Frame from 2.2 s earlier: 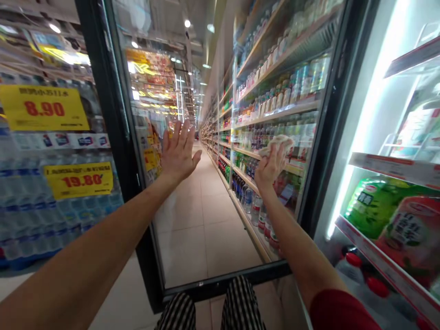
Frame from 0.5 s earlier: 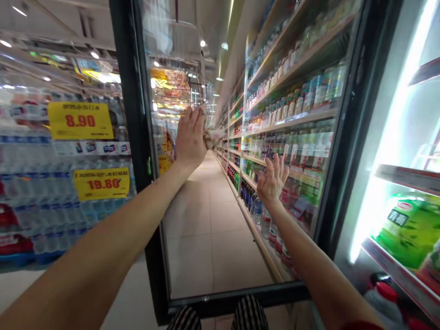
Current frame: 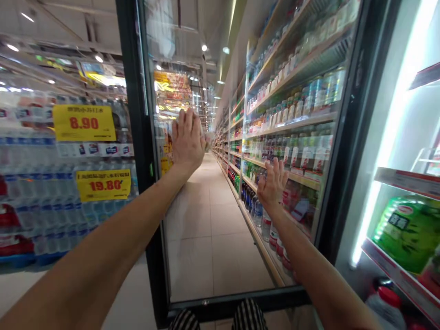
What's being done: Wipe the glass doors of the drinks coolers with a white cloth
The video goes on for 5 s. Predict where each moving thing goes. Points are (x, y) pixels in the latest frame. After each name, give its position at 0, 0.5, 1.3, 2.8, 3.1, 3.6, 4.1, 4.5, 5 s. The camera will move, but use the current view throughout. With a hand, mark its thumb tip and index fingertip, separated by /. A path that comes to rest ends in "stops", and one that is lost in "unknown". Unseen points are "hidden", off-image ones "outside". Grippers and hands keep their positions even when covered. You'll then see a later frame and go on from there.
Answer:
white cloth: (199, 134) (202, 136) (206, 138) (212, 209) (219, 196) (230, 209) (229, 204) (239, 195) (238, 202)

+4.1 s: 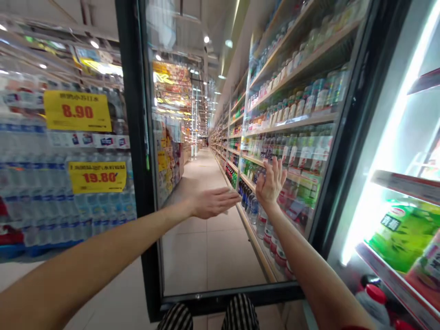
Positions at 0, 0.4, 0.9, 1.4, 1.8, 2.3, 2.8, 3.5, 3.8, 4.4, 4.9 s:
white cloth: (225, 199) (236, 191) (235, 197) (211, 186) (198, 181) (209, 156) (222, 145) (242, 193) (238, 174) (211, 185) (199, 159)
left hand: (223, 201)/(238, 194) (235, 196)/(248, 188) (232, 199)/(246, 193) (203, 192)/(217, 186) (194, 192)/(207, 183) (211, 178)/(222, 164) (233, 171)/(241, 154) (243, 196)/(255, 190) (238, 182)/(248, 170) (204, 194)/(218, 187) (202, 182)/(211, 166)

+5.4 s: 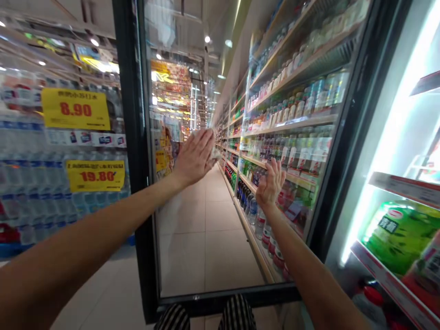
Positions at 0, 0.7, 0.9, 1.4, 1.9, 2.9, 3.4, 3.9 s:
white cloth: (209, 149) (233, 167) (308, 180) (307, 189) (300, 196) (288, 217) (289, 220) (296, 193)
left hand: (218, 172)/(223, 152) (218, 191)/(216, 164) (221, 188)/(217, 164) (221, 189)/(220, 167) (223, 200)/(229, 183) stops
right hand: (264, 178)/(266, 165) (231, 177)/(231, 162) (289, 173)/(297, 163) (292, 185)/(303, 175) (288, 196)/(299, 185) (274, 219)/(285, 208) (274, 223)/(285, 212) (286, 198)/(297, 187)

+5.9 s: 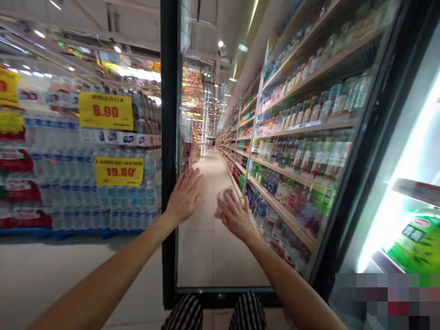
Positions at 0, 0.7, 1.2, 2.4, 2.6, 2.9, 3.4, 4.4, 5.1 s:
white cloth: (225, 201) (194, 191) (237, 220) (266, 205) (320, 211) (279, 200) (295, 194) (321, 182) (276, 163)
left hand: (205, 192)/(209, 174) (186, 220)/(186, 202) (210, 209)/(212, 191) (225, 203)/(230, 188) stops
right hand: (227, 208)/(224, 195) (199, 211)/(191, 198) (239, 227)/(234, 215) (266, 216)/(269, 201) (301, 212)/(313, 202) (276, 211)/(278, 197) (283, 205)/(288, 191) (303, 187)/(314, 176) (280, 175)/(280, 161)

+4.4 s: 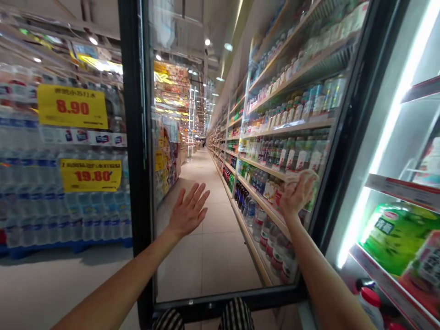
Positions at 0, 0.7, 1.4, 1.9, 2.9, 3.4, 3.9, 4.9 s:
white cloth: (301, 181) (257, 163) (314, 149) (313, 134) (264, 119) (252, 135) (237, 152) (224, 165)
left hand: (205, 208)/(210, 192) (206, 207)/(210, 190) (195, 158)/(193, 134) (194, 158)/(193, 135) (192, 160)/(191, 137) (191, 161)/(191, 138) (191, 161)/(191, 139) (221, 152)/(225, 135)
right hand: (285, 187)/(294, 175) (261, 176)/(260, 161) (298, 152)/(308, 138) (296, 136)/(306, 122) (250, 139)/(254, 121) (245, 150)/(247, 134) (235, 166)/(232, 151) (256, 173)/(262, 156)

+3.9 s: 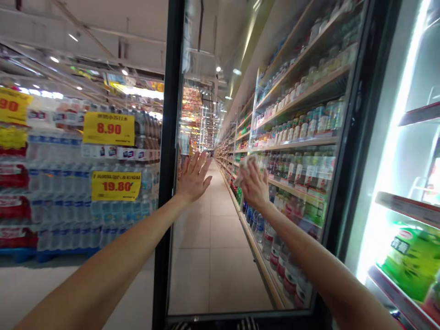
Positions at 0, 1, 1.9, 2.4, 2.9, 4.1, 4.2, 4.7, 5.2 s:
white cloth: (250, 169) (238, 181) (230, 178) (222, 184) (208, 174) (233, 227) (233, 198) (235, 173) (237, 178)
left hand: (210, 176)/(211, 158) (236, 169)/(239, 155) (227, 186)/(238, 177) (219, 199)/(228, 189) (211, 196)/(220, 184) (231, 230)/(245, 227) (231, 212)/(244, 206) (237, 199)/(248, 188) (238, 196)/(249, 185)
right hand: (248, 181)/(245, 168) (267, 188)/(272, 173) (267, 190)/(269, 175) (267, 189)/(269, 176) (267, 189)/(269, 176) (269, 190)/(269, 177) stops

